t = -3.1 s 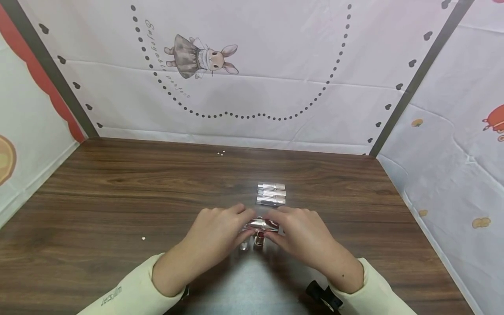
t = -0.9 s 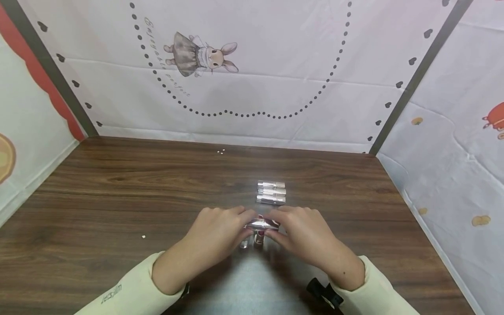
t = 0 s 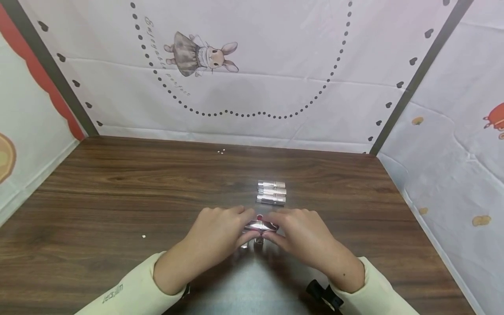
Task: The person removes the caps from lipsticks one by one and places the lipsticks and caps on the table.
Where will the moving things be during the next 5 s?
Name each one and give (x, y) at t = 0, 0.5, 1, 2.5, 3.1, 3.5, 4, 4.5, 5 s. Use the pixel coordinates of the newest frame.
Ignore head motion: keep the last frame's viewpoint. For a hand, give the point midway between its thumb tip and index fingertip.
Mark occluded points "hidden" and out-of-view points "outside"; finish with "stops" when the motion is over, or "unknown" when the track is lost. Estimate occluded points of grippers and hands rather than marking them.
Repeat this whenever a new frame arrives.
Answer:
red and silver lipstick: (264, 226) (264, 226) (264, 226) (264, 227) (266, 226) (266, 223) (269, 217) (272, 214) (269, 209)
clear plastic lipstick cap: (252, 225) (253, 225) (253, 226) (254, 227) (254, 226) (252, 222) (251, 215) (248, 211) (246, 206)
left hand: (246, 227) (248, 227) (249, 228) (250, 228) (249, 228) (247, 225) (242, 216) (238, 211) (234, 208)
right hand: (254, 230) (251, 227) (251, 227) (253, 230) (254, 228) (255, 226) (260, 221) (261, 217) (258, 213)

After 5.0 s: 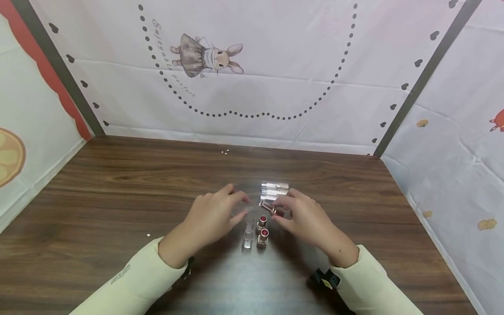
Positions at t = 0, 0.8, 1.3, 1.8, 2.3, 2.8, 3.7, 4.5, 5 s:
red and silver lipstick: (271, 199) (271, 199) (271, 199) (271, 199) (277, 199) (277, 199) (275, 197) (267, 208) (262, 218)
clear plastic lipstick cap: (265, 199) (265, 199) (265, 199) (265, 199) (266, 199) (266, 198) (264, 194) (256, 210) (252, 220)
left hand: (238, 208) (237, 211) (237, 213) (239, 215) (238, 215) (237, 215) (235, 213) (246, 210) (250, 222)
right hand: (262, 213) (258, 217) (255, 216) (256, 216) (273, 201) (271, 203) (271, 201) (265, 216) (261, 224)

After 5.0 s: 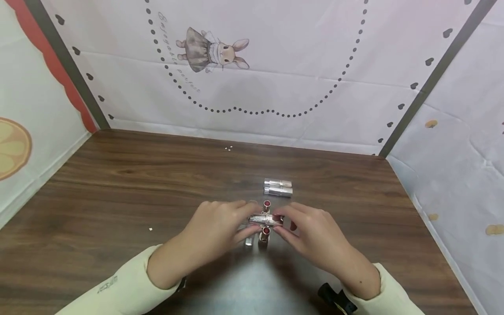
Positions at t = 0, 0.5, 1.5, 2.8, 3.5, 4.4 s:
red and silver lipstick: (268, 220) (269, 225) (269, 229) (270, 230) (272, 229) (276, 232)
clear plastic lipstick cap: (255, 219) (255, 225) (256, 228) (257, 229) (254, 228) (253, 226)
left hand: (252, 220) (252, 226) (253, 229) (256, 230) (252, 228) (249, 226)
right hand: (264, 222) (258, 227) (258, 230) (258, 234) (262, 234) (266, 233)

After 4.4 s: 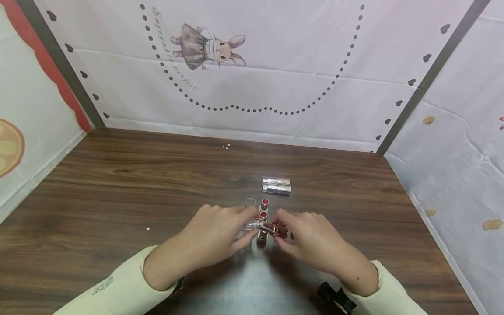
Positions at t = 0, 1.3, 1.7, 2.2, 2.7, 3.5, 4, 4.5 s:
red and silver lipstick: (274, 230) (275, 213) (275, 205) (277, 194) (274, 195) (270, 195) (266, 193) (266, 194)
clear plastic lipstick cap: (251, 225) (246, 205) (243, 201) (238, 194) (241, 194) (247, 193) stops
left hand: (247, 225) (239, 205) (235, 202) (232, 197) (234, 196) stops
right hand: (264, 232) (265, 217) (266, 210) (266, 201) (264, 202) (258, 201) (257, 199) (261, 196)

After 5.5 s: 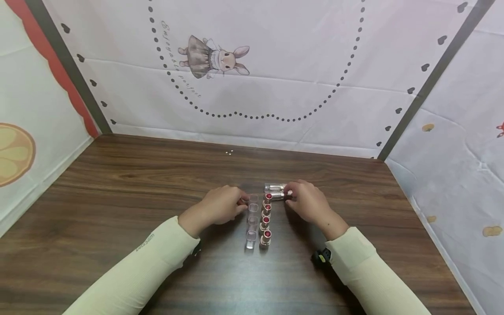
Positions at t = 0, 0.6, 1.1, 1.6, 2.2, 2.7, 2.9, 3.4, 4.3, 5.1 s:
red and silver lipstick with clear cap: (279, 195) (281, 199) (283, 203) (286, 201) (273, 223) (269, 230) stops
left hand: (239, 203) (236, 198) (237, 199) (249, 207) (258, 214) (258, 224) (257, 227) stops
right hand: (274, 197) (275, 200) (277, 203) (284, 205) (269, 223) (265, 229) (264, 230) stops

